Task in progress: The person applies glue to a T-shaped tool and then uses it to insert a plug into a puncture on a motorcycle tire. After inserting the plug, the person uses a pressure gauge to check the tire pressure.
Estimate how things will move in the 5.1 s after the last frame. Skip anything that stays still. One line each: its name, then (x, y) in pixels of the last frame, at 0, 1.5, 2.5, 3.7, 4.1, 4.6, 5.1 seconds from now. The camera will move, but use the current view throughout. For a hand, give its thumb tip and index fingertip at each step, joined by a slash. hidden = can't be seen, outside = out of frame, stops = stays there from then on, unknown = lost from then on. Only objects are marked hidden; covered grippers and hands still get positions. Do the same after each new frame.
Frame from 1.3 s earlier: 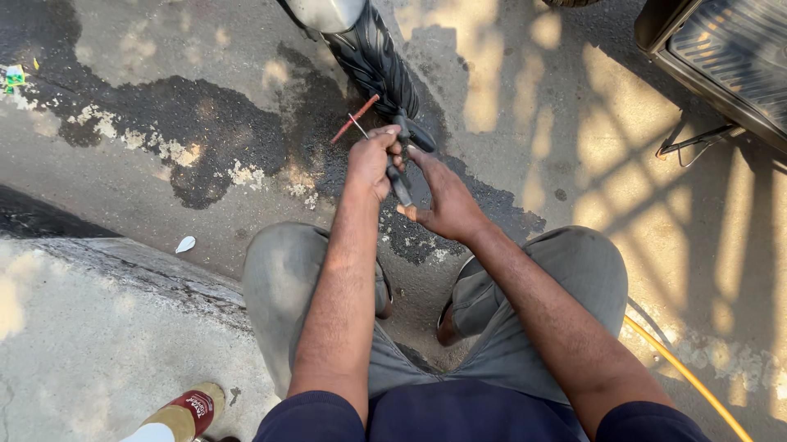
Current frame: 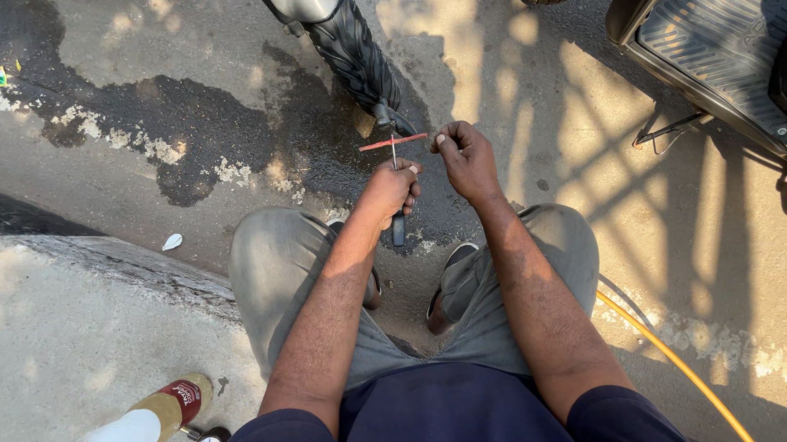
black T-handle plug insertion tool: (397, 211) (469, 112) (425, 122) (419, 123) (408, 132) (400, 134) (400, 138)
black T-handle reamer tool: (395, 119) (390, 127) (396, 146) (368, 181) (337, 154) (331, 130) (341, 111)
red tire plug strip: (393, 141) (437, 82) (385, 98) (383, 99) (380, 97) stops
left hand: (416, 170)/(421, 172) (376, 99)/(394, 100) (388, 120)/(399, 125) (358, 158)/(370, 161) (316, 112)/(325, 125) (327, 64)/(321, 57) (350, 48)/(339, 47)
right hand: (439, 137)/(439, 143) (452, 114)/(461, 98) (410, 123)/(409, 115) (404, 125)/(405, 117) (393, 125)/(395, 120) (389, 126)/(395, 111) (404, 137)/(397, 109)

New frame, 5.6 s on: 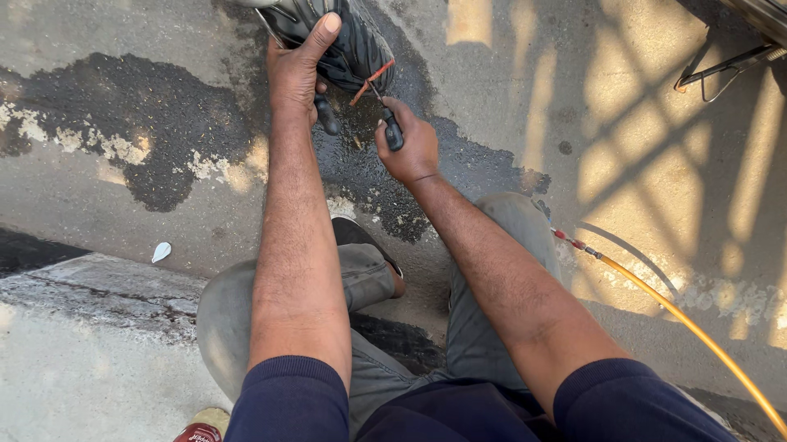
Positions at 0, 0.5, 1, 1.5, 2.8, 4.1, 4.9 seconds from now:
black T-handle plug insertion tool: (391, 128) (399, 123) (398, 119) (397, 119) (395, 118) (393, 110) (393, 107)
right hand: (383, 126)/(386, 101) (382, 119)/(382, 109) (386, 117)/(382, 111) (380, 120)/(378, 112) (384, 120)/(391, 119) (381, 113)/(388, 117) (380, 110)/(387, 117)

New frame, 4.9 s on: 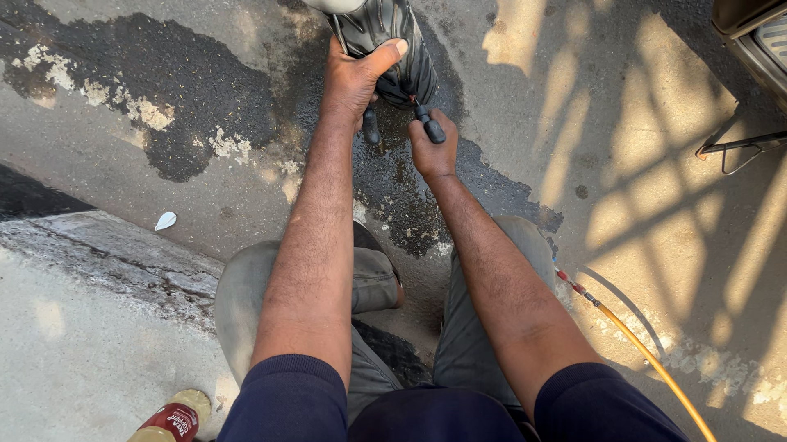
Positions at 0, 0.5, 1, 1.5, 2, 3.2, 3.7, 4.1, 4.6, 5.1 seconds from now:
black T-handle plug insertion tool: (429, 124) (428, 124) (428, 123) (429, 123) (428, 123) (429, 124) (427, 124) (428, 123) (423, 134) (408, 145)
left hand: (398, 53)/(368, 32) (399, 54)/(365, 29) (399, 54)/(365, 29) (400, 53)/(362, 30) (399, 53)/(365, 28) (398, 54)/(357, 28) (399, 55)/(361, 28) (399, 54)/(362, 25) (399, 49)/(364, 15) (400, 51)/(360, 15)
right hand: (416, 124)/(421, 133) (415, 123)/(422, 133) (416, 122)/(420, 130) (415, 122)/(422, 131) (415, 123)/(422, 130) (414, 122)/(421, 130) (413, 122)/(423, 132) (414, 121)/(422, 131) (422, 162)/(440, 110) (417, 157)/(414, 126)

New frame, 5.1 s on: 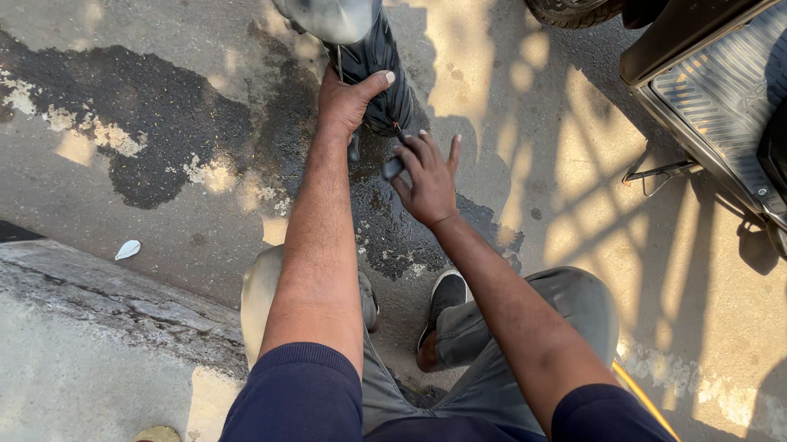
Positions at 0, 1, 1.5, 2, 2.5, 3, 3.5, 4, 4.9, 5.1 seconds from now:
black T-handle plug insertion tool: (396, 161) (401, 149) (455, 275) (226, 360) (42, 428) (42, 428) (42, 428) (42, 428) hidden hidden
black T-handle reamer tool: (353, 145) (357, 142) (411, 278) (257, 397) outside outside outside hidden hidden hidden
round dial tire pressure gauge: hidden hidden outside outside outside outside (392, 385) (488, 84) (405, 55) (402, 60)
left hand: (390, 80)/(353, 51) (383, 69)/(337, 58) (438, 196)/(434, 208) unknown
right hand: (404, 172)/(401, 144) (414, 186)/(410, 179) (456, 292)/(457, 243) (344, 379)/(329, 349) (408, 303)/(402, 286) (430, 280)/(420, 273) (454, 349)/(394, 355) (502, 57)/(488, 64) (398, 28)/(407, 49) (392, 28)/(399, 48)

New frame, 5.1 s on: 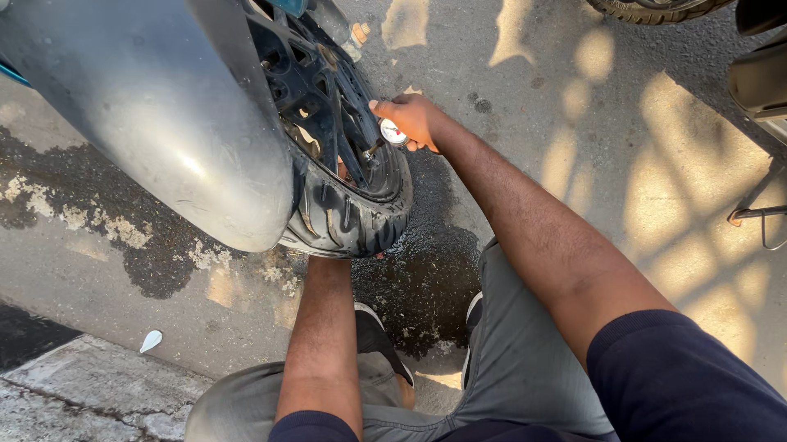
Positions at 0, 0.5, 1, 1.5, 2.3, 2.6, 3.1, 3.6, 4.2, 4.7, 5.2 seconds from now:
round dial tire pressure gauge: (393, 130) (384, 133) (386, 120) (384, 115) (494, 88) (621, 275) (599, 396) (534, 138) (445, 173) hidden hidden
yellow air hose with metal nozzle: outside outside outside outside outside outside outside (624, 135) (493, 154) (405, 153) (411, 158)
left hand: (339, 172)/(351, 173) (346, 162)/(360, 163) (347, 151)/(362, 152) (343, 158)/(359, 159) (348, 169)/(364, 171) (365, 158)/(382, 163) (364, 157)/(377, 162) (359, 155)/(373, 160) (363, 145)/(375, 151) stops
right hand: (370, 105)/(389, 113) (363, 110)/(373, 117) (369, 88)/(378, 116) (365, 85)/(377, 115) (496, 62)/(473, 60) (615, 236)/(625, 256) (616, 376)/(601, 365) (546, 90)/(546, 94) (449, 139)/(441, 146) (442, 172)/(428, 158) (441, 178)/(437, 176)

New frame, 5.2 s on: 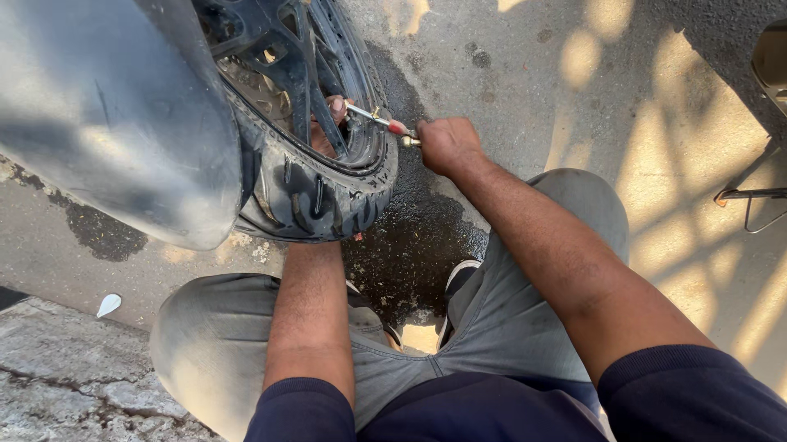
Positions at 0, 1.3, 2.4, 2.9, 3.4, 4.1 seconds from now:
yellow air hose with metal nozzle: (401, 129) (406, 128) (403, 36) (403, 36) (403, 36) (428, 59)
small blue valve cap: (465, 25) (465, 25) (465, 25) outside outside hidden
left hand: (344, 102)/(357, 109) (338, 113)/(349, 117) (325, 118)/(331, 128) (331, 131)/(336, 141) (340, 146)/(344, 153) (353, 131)/(352, 136)
right hand: (431, 145)/(426, 141) (435, 134)/(432, 134) (377, 5)/outside outside outside (439, 82)/(442, 81)

